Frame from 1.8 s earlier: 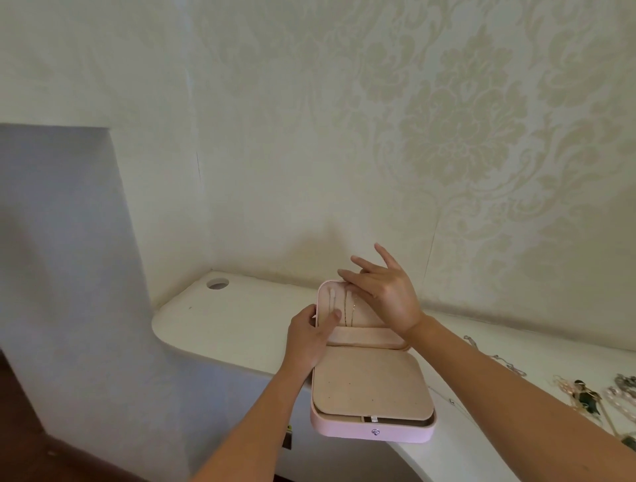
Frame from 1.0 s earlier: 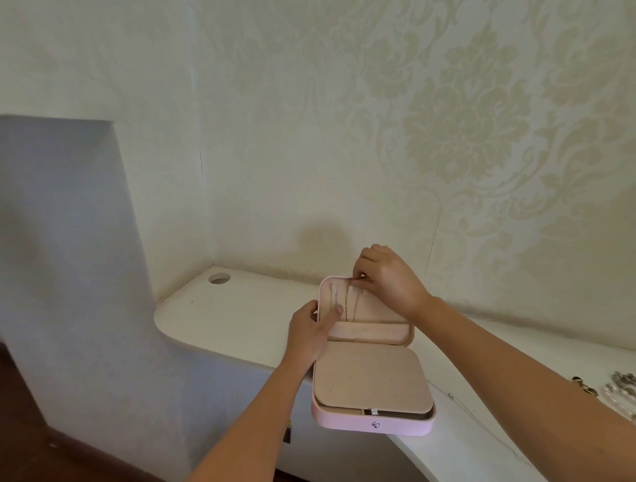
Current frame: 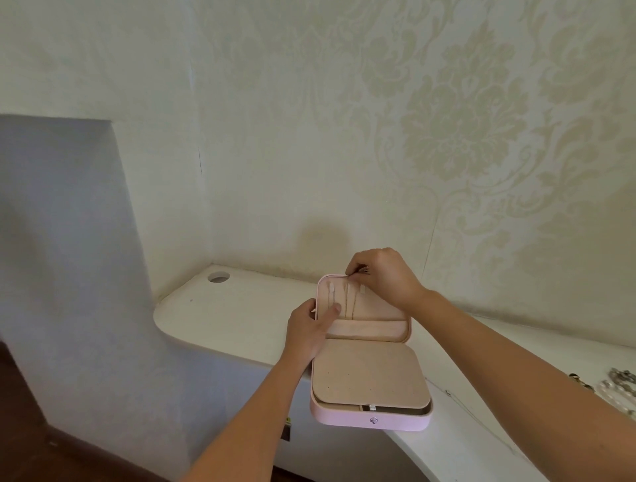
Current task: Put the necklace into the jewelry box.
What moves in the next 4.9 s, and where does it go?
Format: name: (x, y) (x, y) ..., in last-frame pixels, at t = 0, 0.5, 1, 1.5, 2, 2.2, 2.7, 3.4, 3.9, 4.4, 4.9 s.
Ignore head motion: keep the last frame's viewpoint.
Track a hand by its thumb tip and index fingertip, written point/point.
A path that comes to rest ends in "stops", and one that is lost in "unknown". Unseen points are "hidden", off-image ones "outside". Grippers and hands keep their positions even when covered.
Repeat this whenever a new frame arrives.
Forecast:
pink jewelry box: (369, 355) (369, 355) (368, 354) (365, 353) (387, 384) (389, 380) (391, 381) (393, 380) (407, 393) (420, 400) (420, 402)
thin gold chain necklace: (351, 301) (348, 302) (347, 303) (400, 340) stops
fine silver necklace with small charm: (469, 413) (469, 413) (469, 413) (469, 413) (469, 413) (469, 413) outside outside outside outside outside
left hand: (338, 304)/(331, 317) (337, 304)/(331, 317) (336, 304)/(330, 319) (339, 306)/(336, 318) (363, 330)/(359, 343) (362, 329)/(356, 347) (363, 328)/(361, 342) (362, 328)/(356, 344) (377, 338)/(372, 353) (386, 345)/(380, 360) (386, 346)/(379, 363)
right hand: (354, 275)/(348, 275) (348, 280)/(346, 282) (353, 284)/(351, 283) (465, 338)/(457, 342) (472, 390)/(455, 384) (458, 391)/(447, 380) (457, 393)/(453, 389) (507, 354)/(505, 354) (569, 321)/(543, 311) (604, 292)/(567, 279) (574, 258)/(547, 242)

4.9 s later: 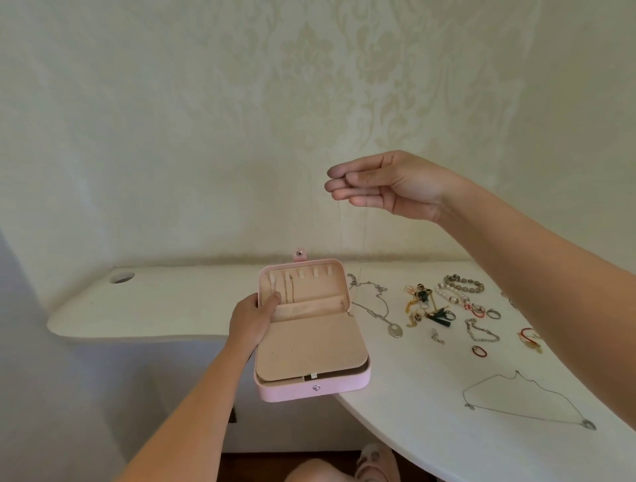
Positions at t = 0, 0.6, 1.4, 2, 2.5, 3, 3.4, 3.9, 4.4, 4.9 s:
fine silver necklace with small charm: (348, 253) (306, 226) (286, 227) (284, 239) (288, 243) (292, 246) (292, 244) (301, 243) (303, 248) (302, 251)
left hand: (276, 293)/(276, 309) (276, 292)/(276, 308) (275, 293)/(275, 310) (274, 293)/(271, 311) (275, 292)/(272, 310) (273, 292)/(267, 310) (277, 286)/(275, 299) (283, 290)/(278, 286) (278, 312)/(262, 302) (282, 314)/(267, 304)
right hand: (349, 184)/(330, 176) (314, 162)/(304, 146) (276, 159)/(291, 166) (275, 183)/(285, 190) (278, 186)/(290, 196) (277, 195)/(291, 198) (279, 191)/(294, 193) (292, 189)/(307, 192) (291, 195)/(307, 200) (289, 198)/(305, 202)

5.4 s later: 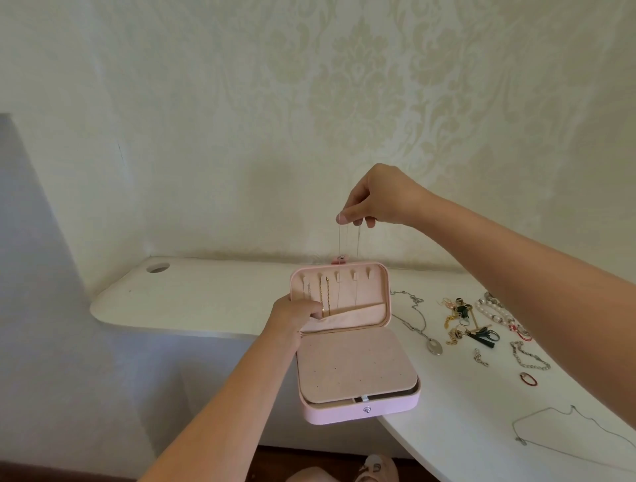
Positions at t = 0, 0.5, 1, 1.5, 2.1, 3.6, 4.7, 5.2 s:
fine silver necklace with small charm: (348, 269) (342, 276) (340, 288) (343, 291) (342, 294) (348, 310) (343, 317) (339, 319)
left hand: (318, 322)/(309, 309) (317, 322)/(308, 311) (317, 322)/(303, 311) (322, 325)/(316, 310) (323, 325)/(324, 307) (329, 324)/(327, 300) (325, 325)/(324, 298) (330, 325)/(324, 303)
right hand: (336, 222)/(344, 221) (338, 241)/(334, 235) (338, 270)/(339, 269) (356, 268)/(348, 271) (352, 271)/(345, 275) (349, 317)/(347, 316) (350, 317)/(346, 325) (355, 311)/(360, 316)

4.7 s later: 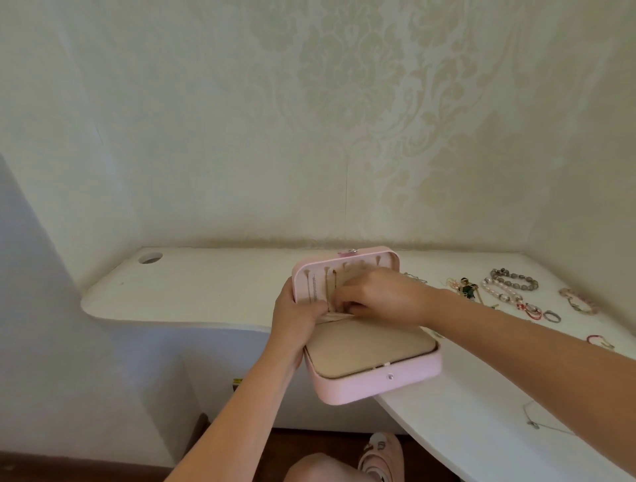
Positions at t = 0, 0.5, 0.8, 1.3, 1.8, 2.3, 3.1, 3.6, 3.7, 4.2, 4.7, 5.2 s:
pink jewelry box: (364, 330) (365, 336) (366, 338) (368, 345) (370, 351) stops
fine silver necklace with small charm: (343, 303) (339, 305) (346, 304) (358, 249) (356, 240) (360, 248) (364, 252) (381, 256) (387, 256) (381, 237) (380, 191) (393, 221)
left hand: (324, 312)/(323, 283) (329, 311)/(323, 288) (327, 311)/(323, 291) (328, 309)/(321, 305) (324, 245)/(331, 239) (355, 238)/(358, 238) (353, 233)/(349, 253) (367, 229)/(369, 251) (373, 231)/(374, 252) (352, 208)/(360, 232) (364, 181)/(372, 195) (395, 219)/(393, 232)
right hand: (351, 303)/(347, 311) (355, 296)/(361, 301) (358, 298)/(358, 304) (362, 245)/(350, 246) (361, 236)/(351, 226) (367, 243)/(360, 230) (362, 244)/(359, 251) (388, 221)/(389, 233) (392, 219)/(391, 230) (427, 199)/(436, 220) (403, 214)/(391, 225) (396, 213)/(390, 234)

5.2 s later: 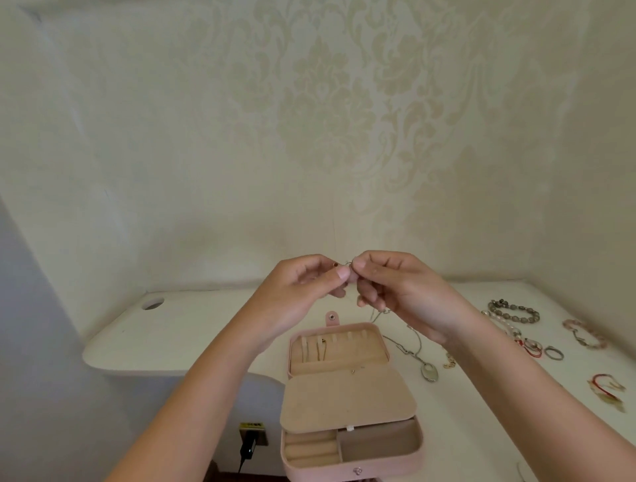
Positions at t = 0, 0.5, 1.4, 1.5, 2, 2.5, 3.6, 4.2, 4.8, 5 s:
pink jewelry box: (349, 400) (349, 400) (349, 400) (349, 400) (349, 400) (349, 400) (350, 402) (335, 361) stops
fine silver necklace with small charm: (350, 270) (354, 283) (353, 301) (349, 300) (340, 305) (342, 304) (339, 310) (330, 271) (325, 299) (326, 302)
left hand: (350, 269)/(354, 280) (338, 252)/(337, 260) (330, 327)/(329, 329) (332, 332)/(333, 333) (335, 355)/(329, 350) (338, 357)/(343, 355) (310, 326)/(313, 329) (293, 285)/(298, 279) stops
right hand: (353, 262)/(347, 283) (377, 262)/(391, 282) (379, 217)/(370, 230) (358, 223)/(351, 236) (322, 257)/(318, 264) (323, 249)/(318, 258) (322, 263)/(319, 266) (323, 221)/(318, 219) (319, 269)/(319, 271) (319, 274)/(319, 275)

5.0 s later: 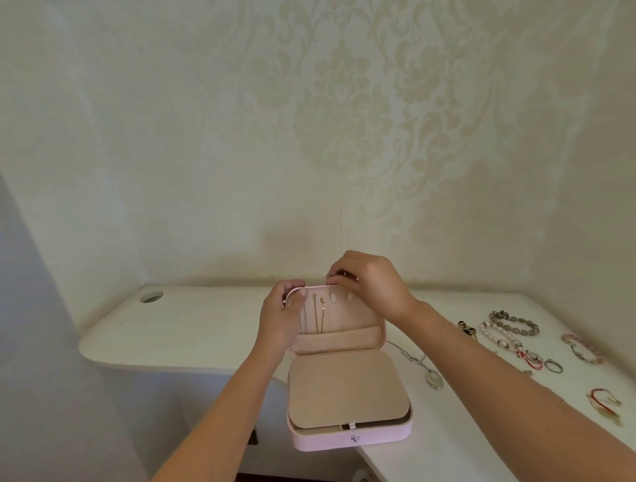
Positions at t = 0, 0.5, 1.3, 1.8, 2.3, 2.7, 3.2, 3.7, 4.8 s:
pink jewelry box: (347, 367) (347, 366) (347, 365) (351, 368) (353, 372) (337, 360) (347, 370) (347, 374) (362, 391)
fine silver necklace with small charm: (337, 305) (335, 310) (336, 310) (337, 310) (331, 306) (320, 315) stops
silver necklace with oval pendant: (417, 361) (417, 361) (417, 361) (417, 361) (417, 361) (417, 361) (413, 345) (419, 337) (460, 296)
left hand: (301, 289)/(306, 282) (304, 288)/(307, 281) (303, 289)/(308, 282) (302, 290)/(305, 286) (296, 296)/(298, 290) (277, 294)/(277, 288) (283, 306)/(302, 314) (283, 308)/(304, 317) (312, 313)/(303, 304)
right hand: (331, 277)/(331, 278) (329, 288)/(332, 289) (338, 285)/(333, 280) (341, 294)/(334, 290) (334, 299)/(335, 308) (368, 272)/(364, 277) (408, 320)/(411, 322) (431, 280)/(425, 274) (440, 169)/(415, 140)

